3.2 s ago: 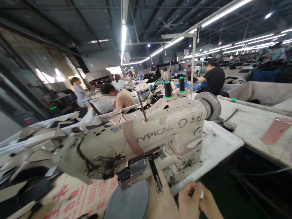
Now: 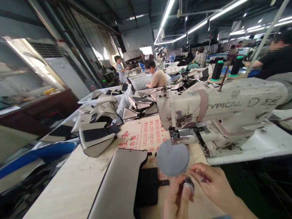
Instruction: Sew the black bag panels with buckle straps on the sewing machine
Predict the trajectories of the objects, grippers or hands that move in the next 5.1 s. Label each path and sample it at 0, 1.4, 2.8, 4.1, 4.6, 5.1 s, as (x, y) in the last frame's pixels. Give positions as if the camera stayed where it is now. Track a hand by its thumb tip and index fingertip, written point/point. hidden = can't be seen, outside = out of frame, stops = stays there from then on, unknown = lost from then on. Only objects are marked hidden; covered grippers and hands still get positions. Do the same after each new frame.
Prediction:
pink thread snips: (204, 178) (213, 213) (219, 196) (191, 197) (172, 156) (173, 154)
metal bobbin case: (188, 187) (178, 190) (182, 199) (160, 170) (162, 169) hidden
left hand: (188, 188)/(186, 180) (181, 196)/(180, 187) (179, 201)/(185, 196) (160, 170)/(159, 166) (168, 169)/(163, 158) (178, 167)/(175, 154)
right hand: (196, 174)/(194, 172) (192, 205)/(192, 213) (201, 213)/outside (175, 198)/(173, 199) (169, 165)/(164, 161) (173, 150)/(175, 151)

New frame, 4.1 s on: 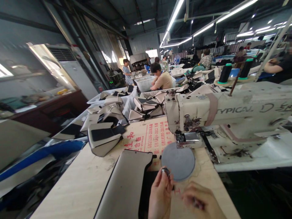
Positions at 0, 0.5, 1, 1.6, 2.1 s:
pink thread snips: (198, 203) (179, 159) (180, 157) hidden hidden
left hand: (167, 173)/(165, 168) (174, 172)/(169, 161) (185, 171)/(182, 157) (182, 151)/(185, 152) (182, 151)/(184, 145)
right hand: (182, 202)/(179, 203) (176, 168)/(171, 164) (180, 153)/(182, 154) (182, 140)/(183, 142) (180, 134)/(182, 135)

